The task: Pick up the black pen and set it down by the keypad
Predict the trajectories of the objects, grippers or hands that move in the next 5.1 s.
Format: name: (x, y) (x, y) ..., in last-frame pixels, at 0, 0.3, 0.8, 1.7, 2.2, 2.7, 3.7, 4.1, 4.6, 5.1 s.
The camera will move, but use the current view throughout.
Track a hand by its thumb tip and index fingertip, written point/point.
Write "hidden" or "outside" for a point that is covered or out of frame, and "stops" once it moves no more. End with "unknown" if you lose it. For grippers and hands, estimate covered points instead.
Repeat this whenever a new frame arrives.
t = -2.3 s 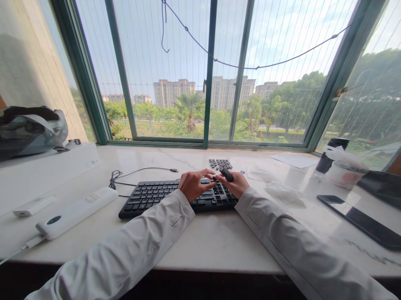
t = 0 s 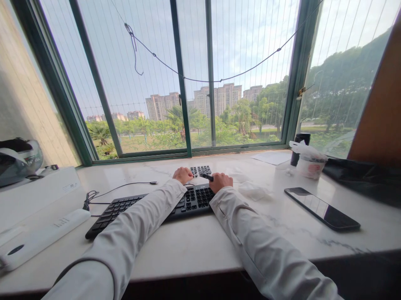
black pen-shaped keyboard cleaning tool: (209, 178) (209, 177) (209, 177) (208, 175) (197, 177) (192, 181) (192, 183) (191, 183) stops
left hand: (193, 177)/(194, 177) (193, 177)/(193, 177) (193, 177)/(193, 177) (183, 184)/(181, 185) (182, 209)/(182, 202) (180, 211)/(183, 206) stops
right hand: (212, 180)/(213, 181) (211, 180)/(212, 181) (211, 180)/(213, 181) (208, 170)/(210, 176) (185, 173)/(190, 183) (180, 180)/(186, 188) (180, 181)/(186, 188) (179, 181)/(185, 188) (173, 183)/(181, 190) (176, 183)/(182, 190)

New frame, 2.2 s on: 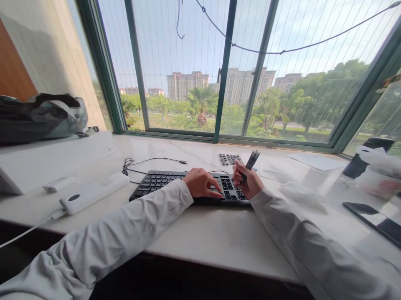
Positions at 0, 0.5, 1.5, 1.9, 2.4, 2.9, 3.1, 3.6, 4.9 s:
black pen-shaped keyboard cleaning tool: (249, 167) (240, 170) (240, 172) (239, 171) (235, 171) (237, 172) (236, 172) (234, 171) (232, 183)
left hand: (222, 196)/(219, 189) (222, 198)/(222, 193) (222, 198)/(221, 194) (222, 198)/(222, 193) (222, 198)/(222, 193) (222, 198)/(222, 194) (222, 199)/(222, 194) (223, 198)/(221, 194) (221, 197)/(214, 195)
right hand: (235, 159)/(236, 171) (227, 165)/(230, 176) (225, 166)/(230, 175) (225, 166)/(230, 176) (220, 168)/(226, 177) (222, 168)/(228, 177) (222, 168)/(227, 178) (225, 166)/(228, 174) (216, 181)/(225, 198)

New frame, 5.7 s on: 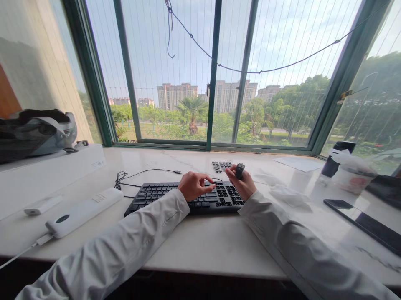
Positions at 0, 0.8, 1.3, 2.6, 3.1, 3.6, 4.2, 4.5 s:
black pen-shaped keyboard cleaning tool: (239, 172) (222, 182) (239, 172) (237, 176) (237, 176) (238, 175) (239, 173) (240, 171)
small black keycap: (214, 183) (215, 187) (202, 173) (214, 168) hidden hidden hidden hidden
left hand: (215, 186)/(212, 184) (215, 188)/(214, 184) (203, 175)/(201, 174) (214, 172)/(214, 170) (214, 172)/(213, 170) (209, 172)/(206, 171) (212, 184)/(211, 182) (213, 186)/(212, 184)
right hand: (226, 171)/(230, 178) (216, 184)/(221, 189) (242, 174)/(242, 174) (242, 181)/(242, 180) (243, 182)/(242, 180) (244, 179)/(242, 178) (240, 174)/(242, 177) (237, 172)/(240, 176)

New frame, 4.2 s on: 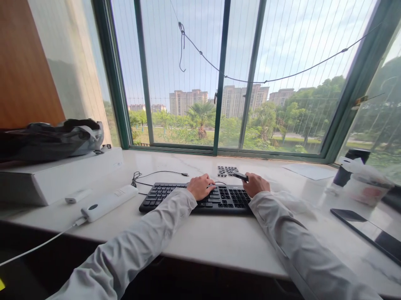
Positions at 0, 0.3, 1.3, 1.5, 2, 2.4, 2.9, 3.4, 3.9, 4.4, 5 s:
black pen-shaped keyboard cleaning tool: (242, 178) (243, 176) (228, 168) (225, 165) (221, 168) (222, 167) (224, 165) (220, 172) (226, 173) (228, 179) (224, 180)
small black keycap: hidden hidden hidden hidden hidden hidden (214, 181) (210, 175) (209, 179) (205, 173) hidden
left hand: (216, 187)/(215, 185) (217, 188)/(216, 187) (213, 186)/(215, 186) (213, 185)/(214, 185) (214, 187)/(212, 185) (214, 186)/(213, 185) (214, 182)/(212, 182) (212, 177)/(212, 176) (210, 178)/(210, 177) (205, 175)/(205, 173) (213, 166)/(213, 166)
right hand: (244, 179)/(245, 181) (240, 176)/(243, 180) (220, 166)/(225, 174) (216, 166)/(223, 174) (211, 170)/(219, 177) unknown

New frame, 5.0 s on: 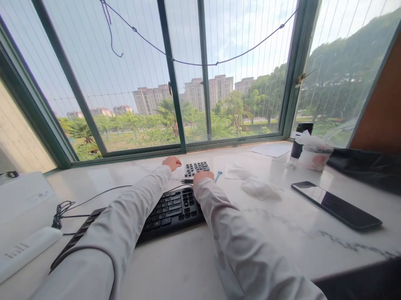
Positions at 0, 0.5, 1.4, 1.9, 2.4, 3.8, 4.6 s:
black pen-shaped keyboard cleaning tool: (190, 181) (190, 181) (189, 181) (190, 181) (186, 176) (180, 166) (172, 170)
left hand: (181, 166)/(181, 165) (183, 167)/(182, 166) (184, 167)/(183, 166) (183, 166)/(182, 165) (174, 169)/(174, 169) (170, 195)/(172, 192) (171, 194)/(170, 193)
right hand: (196, 182)/(195, 180) (196, 181)/(194, 179) (195, 182)/(194, 179) (195, 183)/(195, 179) (193, 180)/(192, 176) (169, 167)/(178, 176) (159, 174)/(170, 182)

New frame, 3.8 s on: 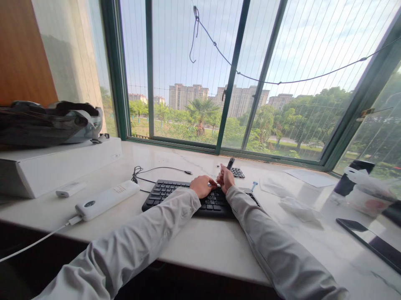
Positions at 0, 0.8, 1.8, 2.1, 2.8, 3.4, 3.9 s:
black pen-shaped keyboard cleaning tool: (229, 166) (225, 168) (236, 168) (231, 167) (224, 170) (233, 165) (222, 172)
left hand: (216, 187)/(216, 186) (217, 187)/(214, 186) (217, 187)/(216, 186) (216, 188)/(216, 186) (216, 187)/(214, 185) (216, 182)/(215, 182) (214, 177)/(213, 177)
right hand: (220, 164)/(225, 174) (215, 168)/(221, 177) (225, 167)/(231, 175) (221, 166)/(228, 175) (213, 171)/(221, 179) (223, 164)/(226, 175) (215, 178)/(217, 180)

